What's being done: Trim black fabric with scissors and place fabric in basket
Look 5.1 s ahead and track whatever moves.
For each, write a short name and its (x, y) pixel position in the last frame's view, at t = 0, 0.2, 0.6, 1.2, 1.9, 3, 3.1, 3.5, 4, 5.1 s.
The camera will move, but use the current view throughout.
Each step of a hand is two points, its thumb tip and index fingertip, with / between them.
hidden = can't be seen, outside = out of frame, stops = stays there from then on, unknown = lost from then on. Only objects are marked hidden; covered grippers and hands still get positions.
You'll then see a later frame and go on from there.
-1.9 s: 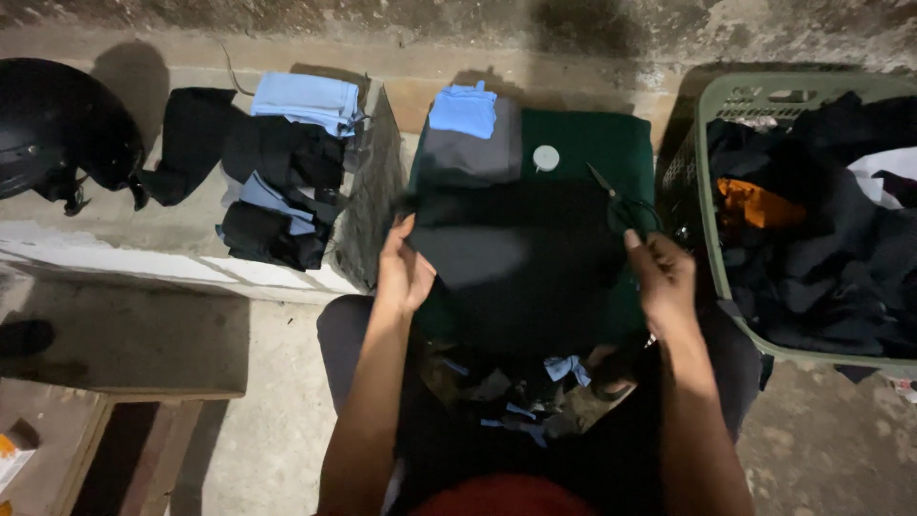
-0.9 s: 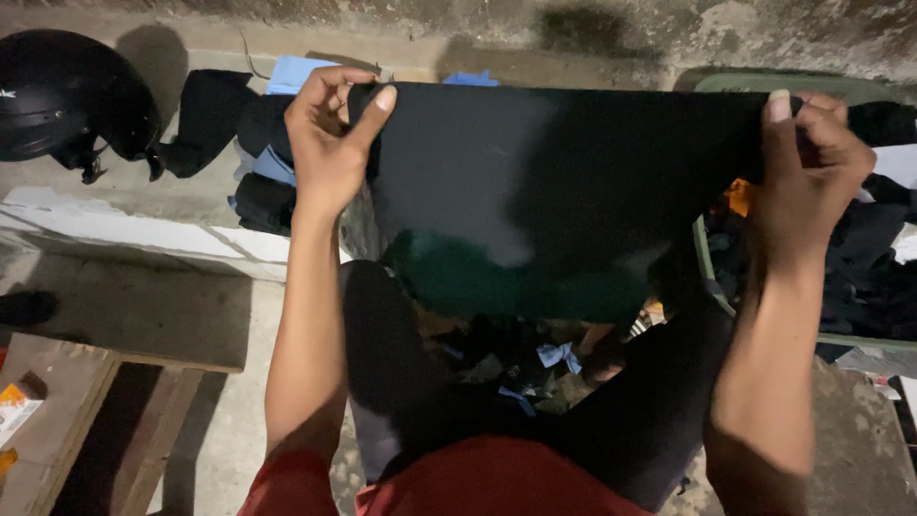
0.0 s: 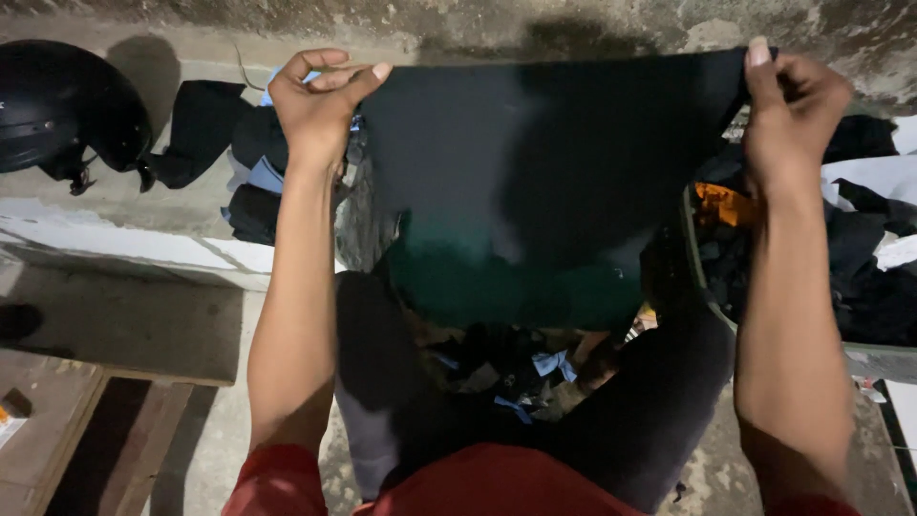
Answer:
black fabric piece: (552, 155) (550, 125) (532, 90) (540, 133) (513, 257) (501, 255) (497, 255) (493, 253) (494, 253) (489, 259)
left hand: (377, 73)/(347, 68) (377, 51)/(350, 54) (355, 20)/(327, 26) (357, 134)/(315, 155) (411, 294)/(397, 286) (426, 232)/(409, 226) (424, 231)/(405, 227) (421, 223)/(407, 228) (405, 222)/(403, 231) (406, 215)/(401, 221)
right hand: (757, 43)/(762, 101) (750, 18)/(753, 69) (736, 10)/(743, 50) (715, 99)/(716, 144) (602, 322)/(595, 334) (501, 204)/(501, 193) (500, 205)/(503, 197) (497, 198)/(495, 188) (485, 196)/(487, 185) (493, 202)/(498, 202)

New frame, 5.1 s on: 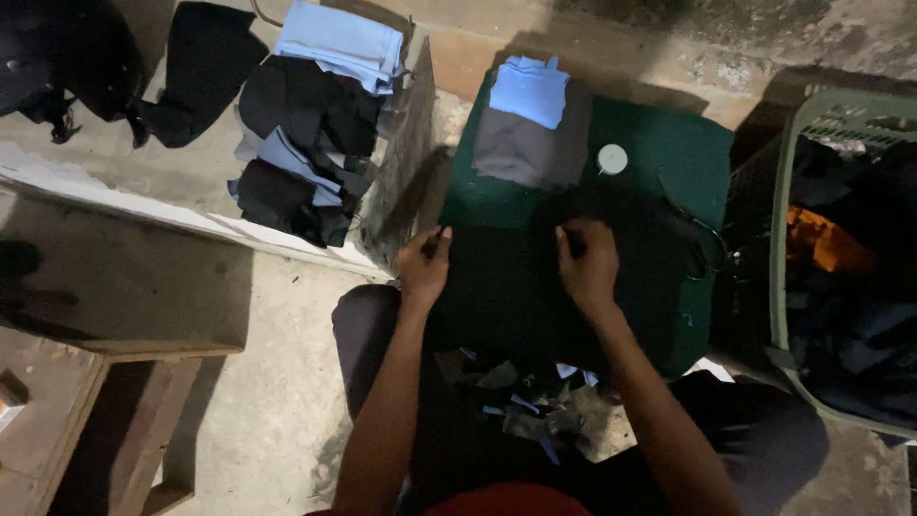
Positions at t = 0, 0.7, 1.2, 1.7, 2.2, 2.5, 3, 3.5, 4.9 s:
black fabric piece: (545, 294) (579, 282) (599, 290) (596, 284) (568, 307) (605, 282) (808, 313) (758, 446) (695, 237)
left hand: (450, 228)/(441, 228) (464, 248)/(459, 237) (482, 257)/(479, 243) (487, 259)/(484, 247) (541, 262)/(529, 224) (551, 264)/(545, 254) (611, 239)/(608, 200) (634, 372)/(639, 333) (754, 175)/(794, 138)
right hand: (559, 228)/(565, 226) (472, 247)/(470, 233) (483, 247)/(482, 239) (486, 245)/(488, 235) (554, 211)/(552, 204) (677, 167)/(674, 164) outside outside (765, 279)/outside

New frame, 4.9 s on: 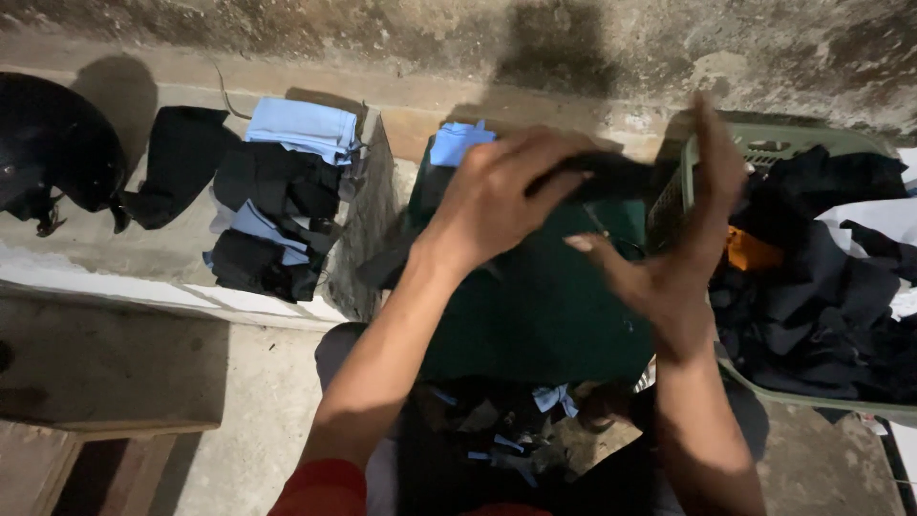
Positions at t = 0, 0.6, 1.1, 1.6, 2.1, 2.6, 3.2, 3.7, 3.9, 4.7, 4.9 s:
black fabric piece: (552, 222) (606, 265) (598, 260) (584, 341) (511, 269) (509, 273) stops
left hand: (579, 174)/(591, 145) (481, 281)/(466, 260) (373, 243)/(351, 281) (352, 245)/(364, 282) (411, 200)/(416, 213) (426, 302)/(407, 302) (421, 334)/(413, 337) (412, 325)/(408, 330) stops
right hand: (582, 236)/(690, 130) (766, 202)/(746, 207) unknown

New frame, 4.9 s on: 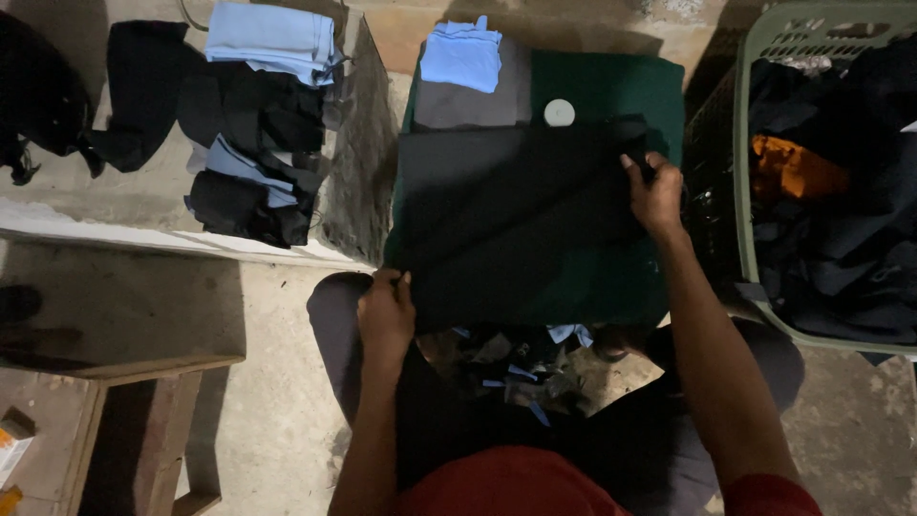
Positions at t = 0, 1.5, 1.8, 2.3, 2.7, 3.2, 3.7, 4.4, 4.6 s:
black fabric piece: (513, 215) (510, 207) (510, 204) (506, 205) (500, 206) (506, 211) (589, 249) (546, 276) (536, 254)
left hand: (404, 276)/(399, 276) (562, 275)/(545, 264) (559, 268)/(544, 265) (562, 263)/(544, 255) (554, 264)/(540, 243) (517, 260)/(517, 244) (442, 251)/(455, 229) (496, 269)/(478, 245) (486, 268)/(459, 236)
right hand: (616, 155)/(628, 171) (639, 204)/(652, 189) (639, 205)/(634, 192) (638, 209)/(606, 181) (621, 179)/(615, 167) (617, 153)/(622, 152) (711, 175)/(702, 164) (592, 141)/(603, 141) (574, 143)/(585, 136)

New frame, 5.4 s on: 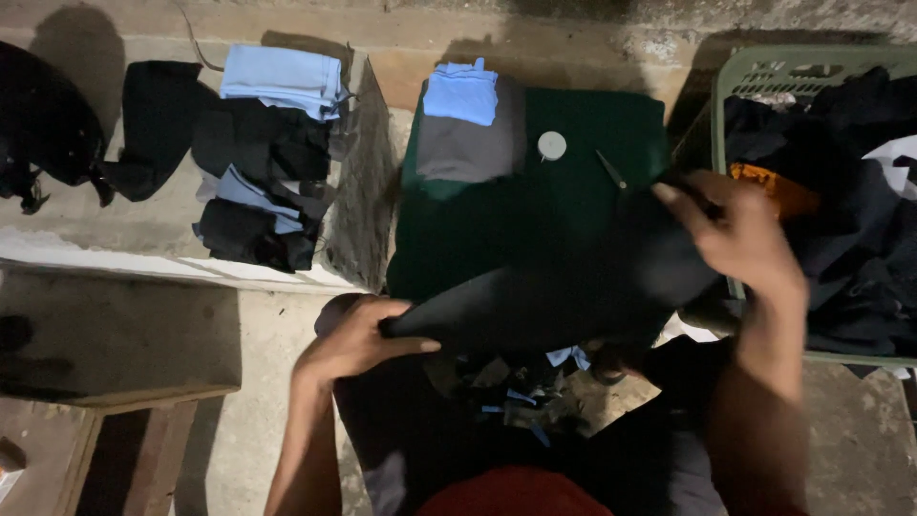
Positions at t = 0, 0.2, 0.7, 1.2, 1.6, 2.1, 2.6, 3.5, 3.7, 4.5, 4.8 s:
black fabric piece: (559, 287) (554, 288) (499, 276) (513, 261) (513, 274) (516, 278) (519, 280) (462, 259) (456, 275) (447, 288) (452, 290)
left hand: (432, 345)/(440, 332) (396, 299)/(403, 287) (349, 241)/(353, 236) (433, 170)/(428, 172) (436, 216)/(445, 208) (467, 312)/(468, 294) (477, 294)/(481, 257) (404, 247)/(427, 242) (414, 253)/(410, 250) (412, 251)/(390, 256) (420, 254)/(405, 256)
right hand: (663, 190)/(686, 213) (720, 172)/(755, 217) (690, 205)/(730, 244) (633, 222)/(638, 249) (624, 224)/(627, 236) (619, 216)/(627, 224) (602, 245)/(637, 241) (438, 277)/(437, 257) (398, 322)/(397, 294) (472, 254)/(503, 232) (477, 252)/(499, 248)

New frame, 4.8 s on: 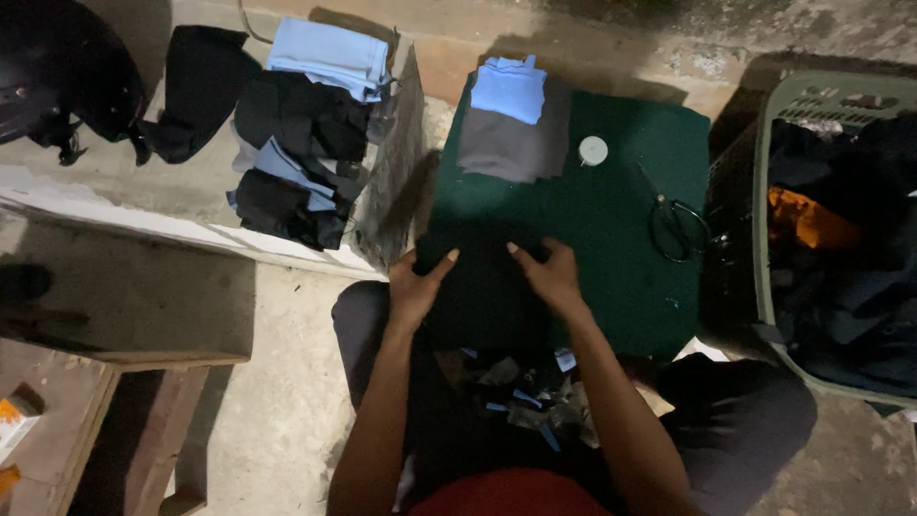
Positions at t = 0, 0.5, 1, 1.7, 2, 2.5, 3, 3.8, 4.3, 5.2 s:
black fabric piece: (484, 284) (533, 318) (619, 285) (696, 41) (677, 85) (609, 128) (611, 132) (638, 126) stops
round white tape measure: (592, 151) (592, 151) (592, 151) (594, 143) (596, 189) (643, 233) stops
left hand: (459, 245)/(441, 244) (459, 302)/(446, 302) (582, 269)/(555, 257) (682, 24)/outside (663, 62)/(653, 49) (585, 117)/(563, 88) (584, 124)/(561, 85) (679, 165)/(656, 100) (669, 153)/(643, 109) (744, 173)/(735, 154)
right hand: (513, 249)/(533, 247) (588, 261)/(573, 259) (681, 205)/(673, 222) (581, 154)/(601, 141) (588, 201)/(605, 175) (631, 246)/(650, 218) (674, 229)/(694, 211) (672, 227)/(696, 229) (850, 247)/outside (877, 247)/(888, 241)

